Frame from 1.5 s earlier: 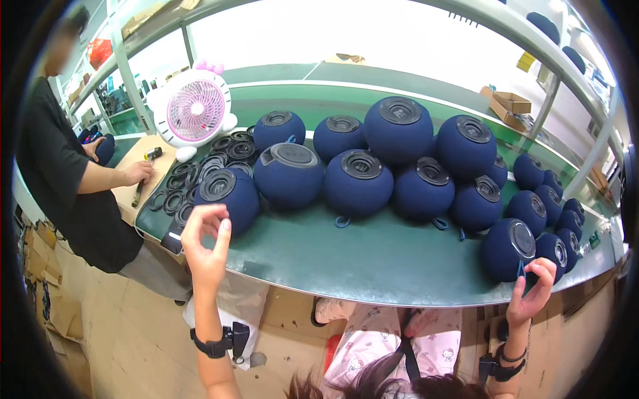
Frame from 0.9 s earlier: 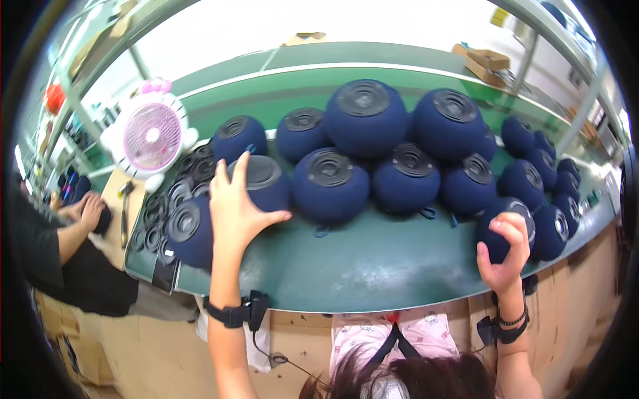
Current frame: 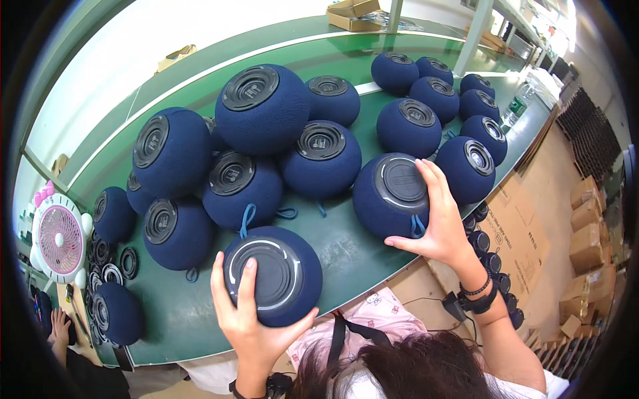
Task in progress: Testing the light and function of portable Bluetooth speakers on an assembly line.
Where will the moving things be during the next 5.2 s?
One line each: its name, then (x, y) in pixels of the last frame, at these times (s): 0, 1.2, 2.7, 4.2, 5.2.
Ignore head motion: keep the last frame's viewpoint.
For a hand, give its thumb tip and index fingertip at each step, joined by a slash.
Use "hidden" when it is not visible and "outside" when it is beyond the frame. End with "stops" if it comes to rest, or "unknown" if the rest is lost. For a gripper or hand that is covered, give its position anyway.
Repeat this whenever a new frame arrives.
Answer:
navy round speaker with loop strap: (272, 276) (295, 287) (290, 329) (261, 309) (241, 287)
navy round speaker with loop strap: (394, 198) (364, 227) stops
left hand: (304, 310)/(251, 259) (321, 335)/(235, 280) (315, 372)/(243, 314) (245, 341)/(215, 289) (198, 325)/(235, 284)
right hand: (389, 239)/(421, 162) (360, 317)/(345, 308) (321, 363)/(280, 328) (303, 358)/(287, 238) (296, 329)/(276, 243)

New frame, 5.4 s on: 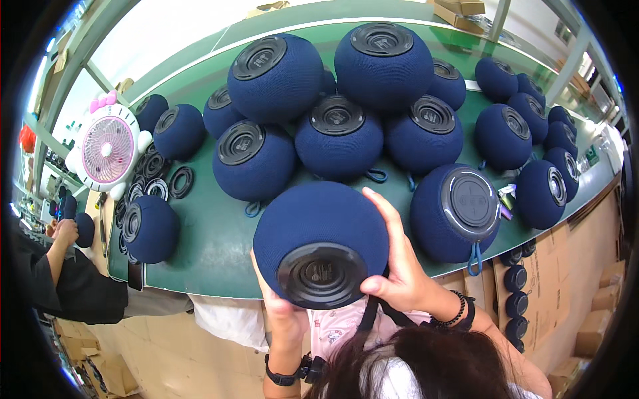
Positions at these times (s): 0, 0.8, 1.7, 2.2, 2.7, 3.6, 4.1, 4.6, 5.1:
navy round speaker with loop strap: (321, 244) (309, 240) (331, 222) stops
navy round speaker with loop strap: (454, 213) (454, 213) (451, 218) (438, 232) (444, 252) (464, 241) (469, 239) (457, 236) (452, 230)
left hand: (273, 302)/(268, 241) (327, 292)/(239, 237) (408, 326)/(428, 316) (447, 282)/(448, 204) (411, 257)/(413, 229) (450, 274)/(428, 186) (457, 271)/(476, 220) (443, 297)/(403, 185) (457, 301)/(408, 180)
right hand: (355, 289)/(369, 190) (352, 302)/(374, 204) (458, 281)/(483, 177) (469, 281)/(481, 220) (473, 301)/(489, 196) (460, 294)/(521, 180) (465, 270)/(512, 206) (467, 289)/(527, 186) (457, 288)/(475, 202)

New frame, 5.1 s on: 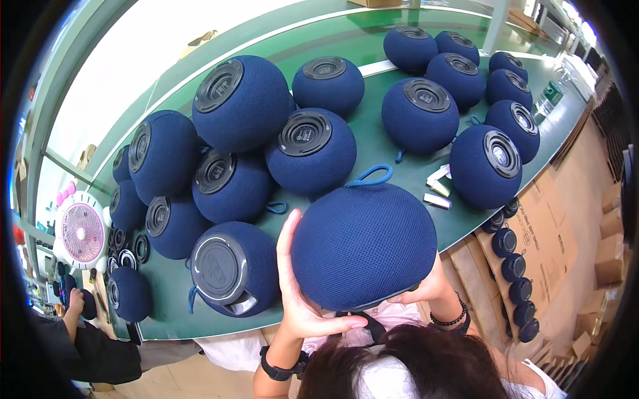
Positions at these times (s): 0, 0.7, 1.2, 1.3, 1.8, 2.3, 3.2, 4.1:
navy round speaker with loop strap: (363, 247) (353, 253) (351, 277) (358, 292) (351, 302) (352, 267) stops
navy round speaker with loop strap: (485, 167) (485, 167) (496, 166) (501, 169) (392, 195) (409, 183) stops
white wiping cloth: (439, 175) (439, 175) (439, 175) (439, 175) (439, 175) (439, 175) (387, 295) (388, 287)
left hand: (371, 327)/(287, 215) (359, 292)/(297, 215) (346, 319)/(288, 234) (350, 334)/(298, 244) (344, 340)/(297, 252) (348, 303)/(301, 226) (365, 305)/(307, 240) (357, 310)/(302, 235)
right hand: (382, 306)/(397, 204) (464, 192)/(457, 173) (489, 204)/(500, 142) (494, 214)/(508, 146) (392, 247)/(362, 188) (466, 197)/(472, 140) (384, 317)/(381, 307) (384, 301)/(379, 289)

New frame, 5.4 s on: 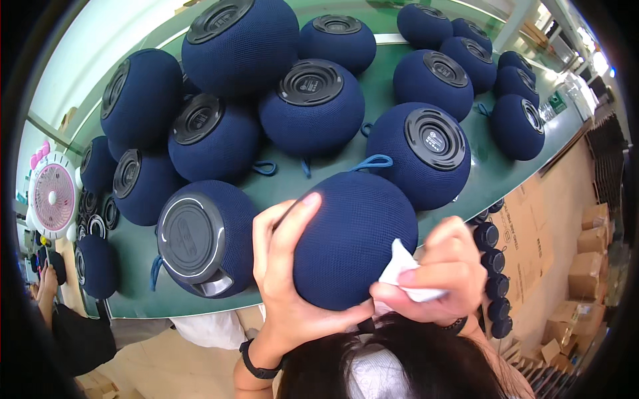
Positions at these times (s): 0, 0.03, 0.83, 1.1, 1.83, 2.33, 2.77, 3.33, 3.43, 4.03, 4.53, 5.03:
navy round speaker with loop strap: (351, 241) (352, 241) (353, 252) (357, 258) (375, 239) (378, 238) (378, 282) (362, 304) (363, 299) (353, 253) (300, 223) (284, 220)
white wiping cloth: (405, 271) (407, 270) (394, 297) (460, 216) (411, 264) (434, 234) (494, 196) (482, 166) stops
left hand: (359, 290)/(317, 200) (359, 289)/(317, 201) (372, 287)/(337, 201) (364, 289)/(323, 206) (355, 293)/(296, 208) (354, 289)/(289, 205) (361, 281)/(293, 181) (335, 309)/(295, 201) (328, 320)/(296, 217) (277, 306)/(230, 282) (256, 279)/(185, 228) (255, 300)/(170, 239)
right hand: (383, 272)/(415, 270) (384, 265)/(415, 263) (370, 298)/(393, 299) (439, 205)/(458, 218) (386, 253)/(418, 261) (406, 233)/(433, 247) (494, 171)/(496, 184) (478, 198)/(495, 168) (435, 280)/(455, 208) (370, 275)/(362, 234) (360, 242)/(328, 238) (363, 252)/(348, 245)

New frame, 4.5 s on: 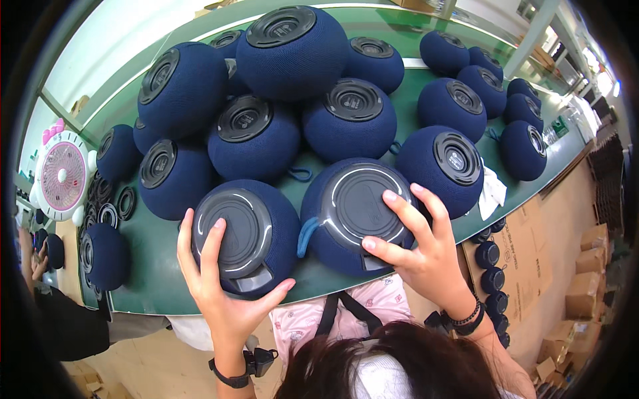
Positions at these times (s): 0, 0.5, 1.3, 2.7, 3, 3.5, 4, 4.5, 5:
navy round speaker with loop strap: (359, 217) (349, 213) (394, 227) (387, 224) (377, 219) (376, 212) (376, 212) (394, 247) (400, 247)
bunch of green and purple USB sticks: hidden hidden (463, 203) (443, 178) (451, 199) (471, 260) (437, 265) (446, 242) (461, 248)
left hand: (285, 278)/(223, 222) (284, 298)/(205, 231) outside/(141, 388) (387, 259)/(389, 209) (375, 263)/(383, 226) (439, 268)/(437, 247) (392, 284)/(399, 220) (389, 299)/(381, 193) (390, 291)/(385, 203)
right hand: (386, 246)/(361, 240) (387, 256)/(383, 245) (456, 206)/(466, 188) (438, 183)/(443, 170) (443, 180)/(448, 170) (460, 259)/(477, 243) (430, 269)/(427, 255) (436, 245)/(435, 227) (451, 244)/(455, 228)

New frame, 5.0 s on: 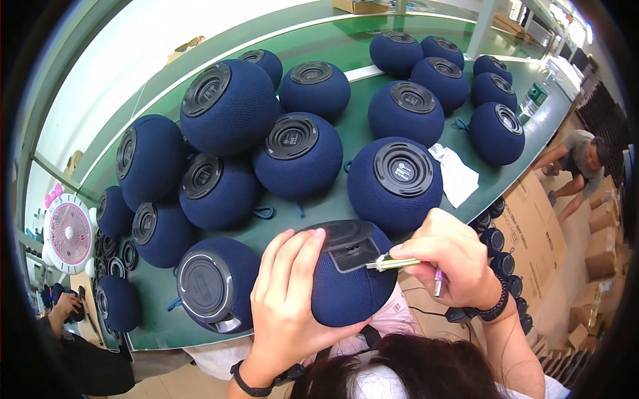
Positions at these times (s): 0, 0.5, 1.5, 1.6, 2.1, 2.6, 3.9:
navy round speaker with loop strap: (345, 273) (329, 275) (322, 259) (323, 256) (320, 253) stops
navy round speaker: (260, 67) (260, 67) (260, 67) (260, 67) (274, 57) (281, 59) (551, 80)
left hand: (358, 310)/(323, 234) (349, 322)/(323, 266) (343, 312)/(323, 265) (341, 310)/(327, 262) (337, 314)/(331, 267) (343, 318)/(326, 300) unknown
right hand: (400, 263)/(395, 249) (409, 269)/(400, 261) (266, 15)/(263, 19) (273, 15)/(270, 19) (277, 78)/(296, 54) (286, 76)/(284, 45) (573, 156)/(557, 117)

